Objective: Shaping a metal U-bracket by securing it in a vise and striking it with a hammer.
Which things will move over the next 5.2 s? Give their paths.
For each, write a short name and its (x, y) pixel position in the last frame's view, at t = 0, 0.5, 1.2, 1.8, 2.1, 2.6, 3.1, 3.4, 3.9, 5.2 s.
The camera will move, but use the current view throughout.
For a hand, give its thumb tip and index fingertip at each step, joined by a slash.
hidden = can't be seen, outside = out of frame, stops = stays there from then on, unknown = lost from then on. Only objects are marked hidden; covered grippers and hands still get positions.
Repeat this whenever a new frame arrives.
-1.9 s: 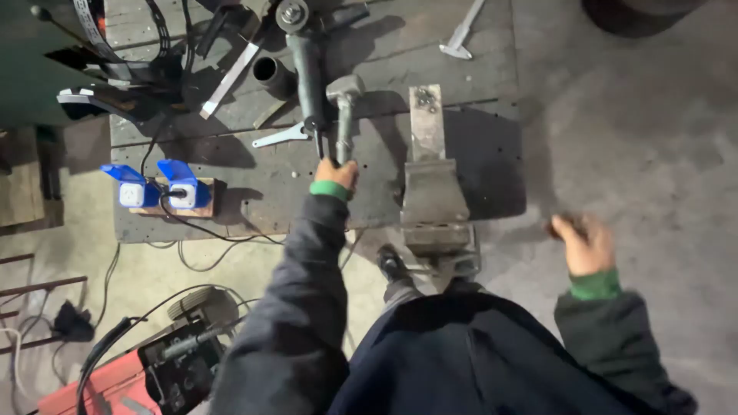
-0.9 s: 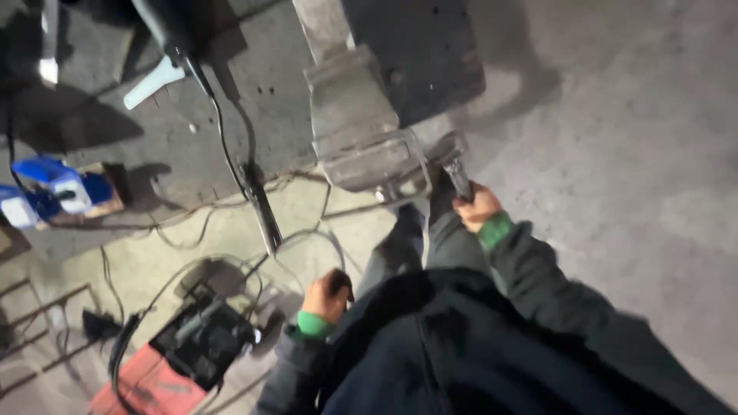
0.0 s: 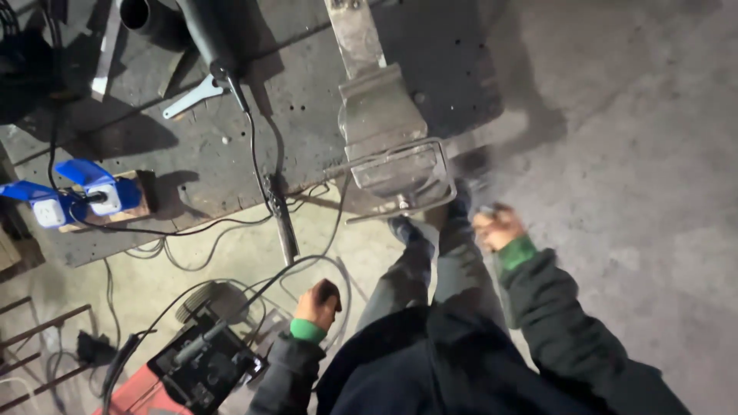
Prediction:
metal hammer with pipe handle: (485, 214) (538, 219) (470, 199) (503, 215) (473, 204) (512, 218) (512, 219) (476, 203) (517, 230) (472, 208)
metal U-bracket: (404, 173) (404, 173) (404, 173) (404, 173) (404, 173) (404, 173) (404, 173) (404, 173) (404, 173) (470, 107)
left hand: (334, 293)/(338, 295) (331, 298)/(336, 298) (332, 293)/(334, 289) (334, 295)/(340, 295) (348, 289)/(355, 290) (355, 291)/(361, 291) (355, 288)/(360, 288) (360, 285)/(367, 285) (502, 225)/(508, 234) (494, 226)/(494, 225)
right hand: (474, 213)/(476, 215) (517, 214)/(523, 221) (458, 206)/(463, 213) (485, 205)/(485, 219) (464, 205)/(469, 218) (490, 192)/(503, 198) (491, 197)/(507, 204) (462, 197)/(477, 200) (524, 183)/(526, 192) (482, 149)/(492, 134)

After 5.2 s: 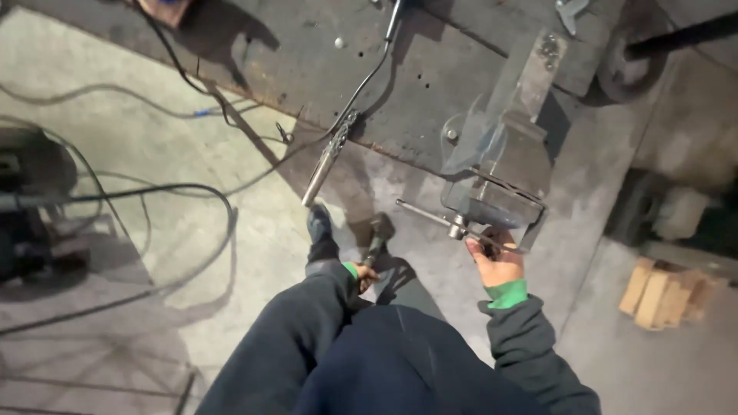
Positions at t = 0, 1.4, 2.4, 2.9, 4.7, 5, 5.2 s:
metal hammer with pipe handle: (371, 256) (369, 243) (410, 235) (404, 255) (432, 93) (399, 78) (399, 78)
metal U-bracket: (505, 219) (477, 205) (477, 205) (477, 205) (477, 205) (463, 204) (455, 204)
vise handle rod: (436, 217) (436, 217) (436, 217) (436, 217) (436, 217) (436, 217) (398, 205)
left hand: (379, 281)/(378, 280) (393, 262)/(390, 260) (413, 264)/(409, 257) (401, 277)/(396, 273) (360, 158)/(360, 142) (365, 201)/(349, 159) (374, 202)/(372, 181)
right hand: (469, 242)/(479, 238) (532, 193)/(528, 155) (472, 174)/(476, 132) (520, 164)/(479, 144) (473, 225)/(478, 204) (451, 181)/(448, 164) (467, 209)/(445, 220)

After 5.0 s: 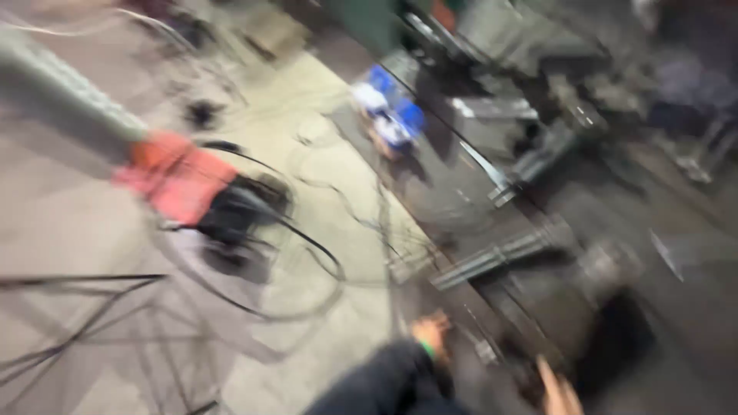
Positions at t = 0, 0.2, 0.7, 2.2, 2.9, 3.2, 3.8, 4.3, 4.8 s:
metal U-bracket: (533, 374) (530, 380) (526, 361) (514, 335) (523, 360) (561, 414) outside outside outside
vise handle rod: (475, 335) (477, 357) (473, 358) (456, 336) (456, 407) stops
left hand: (448, 361)/(448, 317) (457, 372)/(462, 349) (450, 371)/(449, 360) (447, 349)/(452, 355) (425, 362)/(431, 364) (376, 323)/(384, 323) (525, 396)/(539, 385) (541, 395)/(552, 376) (527, 392)/(534, 375)
right hand: (542, 381)/(542, 362) (548, 406)/(521, 409) (524, 398)/(520, 387) (527, 369)/(520, 355) (543, 393)/(535, 384) outside outside outside outside

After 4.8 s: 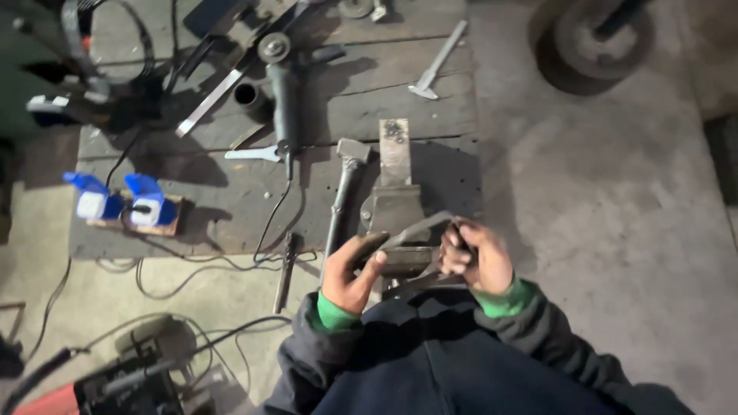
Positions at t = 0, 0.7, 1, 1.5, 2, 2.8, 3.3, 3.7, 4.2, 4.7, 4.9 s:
metal U-bracket: (413, 256) (409, 238) (407, 233) (412, 234) (421, 260) (439, 320) (424, 322) (428, 298) (416, 285) (419, 274) (421, 276)
left hand: (385, 256)/(384, 239) (378, 244)/(409, 268) (378, 253)/(408, 260) (377, 253)/(397, 256) (398, 254)/(431, 261) (402, 292)/(403, 322) (400, 310)/(398, 317) (409, 308)/(413, 310) (380, 276)/(378, 258) (386, 265)/(376, 261) (389, 264)/(381, 260)
right hand: (470, 229)/(460, 244) (436, 266)/(411, 255) (442, 255)/(426, 246) (448, 266)/(432, 236) (432, 314)/(409, 262) (484, 323)/(517, 246) (481, 335)/(476, 286) (504, 281)/(502, 304) (467, 230)/(462, 261) (476, 237)/(439, 248) (472, 254)/(445, 237)

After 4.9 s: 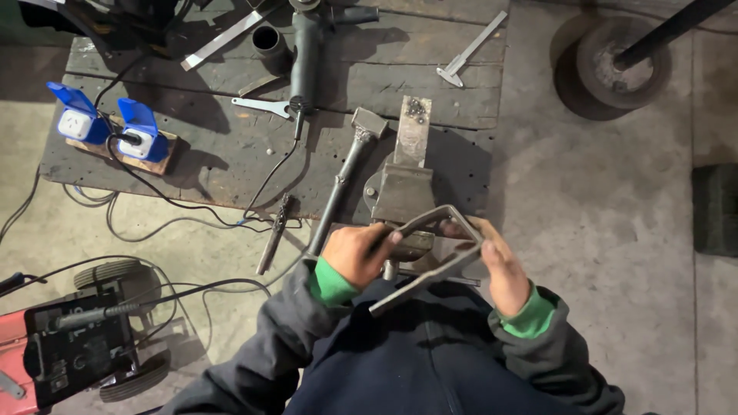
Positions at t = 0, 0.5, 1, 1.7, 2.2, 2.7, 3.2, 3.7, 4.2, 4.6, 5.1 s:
metal hammer with pipe handle: (344, 175) (344, 175) (348, 178) (352, 167) (326, 210) (301, 295) (333, 286) (340, 283) (338, 288) (315, 297) (307, 291)
metal U-bracket: (429, 256) (405, 238) (431, 201) (419, 208) (430, 212) (419, 213) (410, 209) (450, 238) (416, 212) (415, 224) (432, 208)
left hand: (398, 239)/(390, 234) (384, 241)/(394, 235) (341, 211)/(340, 216) (367, 169)/(350, 153) (335, 205)/(328, 214) (322, 303)/(314, 302) (351, 287)/(342, 293) (358, 285)/(345, 293) (356, 289)/(346, 297) (331, 295)/(328, 303) (323, 288)/(320, 300)
right hand: (487, 241)/(457, 220) (437, 230)/(450, 238) (474, 184)/(485, 208) (448, 200)/(461, 217) (461, 205)/(474, 224) (458, 190)/(464, 217) (445, 185)/(439, 206) (493, 224)/(485, 246) (450, 210)/(451, 211) (454, 223)/(460, 227) (483, 190)/(481, 210)

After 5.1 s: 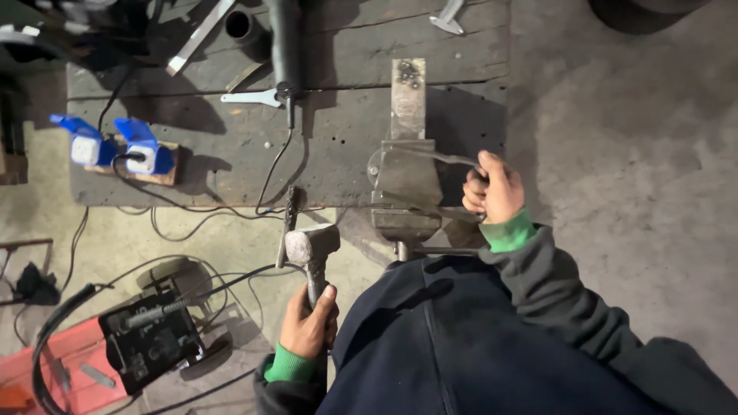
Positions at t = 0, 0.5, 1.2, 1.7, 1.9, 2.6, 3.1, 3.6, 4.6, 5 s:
metal hammer with pipe handle: (316, 293) (314, 285) (319, 286) (310, 287) (312, 277) (329, 188) (328, 197) stops
metal U-bracket: (432, 183) (425, 186) (426, 183) (427, 188) (426, 188) (428, 191) (429, 199) (434, 203) (446, 190) (452, 171)
vise handle rod: (441, 250) (441, 250) (441, 250) (441, 250) (441, 250) (441, 250) (452, 259) (369, 257) (368, 241) (373, 220)
left hand: (331, 288)/(332, 298) (332, 274)/(331, 287) (337, 274)/(336, 288) (327, 271)/(327, 284) (331, 262)/(330, 275) (337, 189)/(324, 165) (488, 277)/(476, 265) (352, 254)/(344, 257) (302, 249)/(309, 265) (301, 236)/(306, 249)
right hand: (486, 154)/(487, 176) (471, 144)/(470, 171) (463, 144)/(467, 165) (467, 146)/(471, 170) (464, 147)/(469, 171) (464, 149)/(466, 172) (464, 156)/(468, 180) (466, 164)/(469, 185) (525, 169)/(488, 163) (514, 193)/(490, 153)

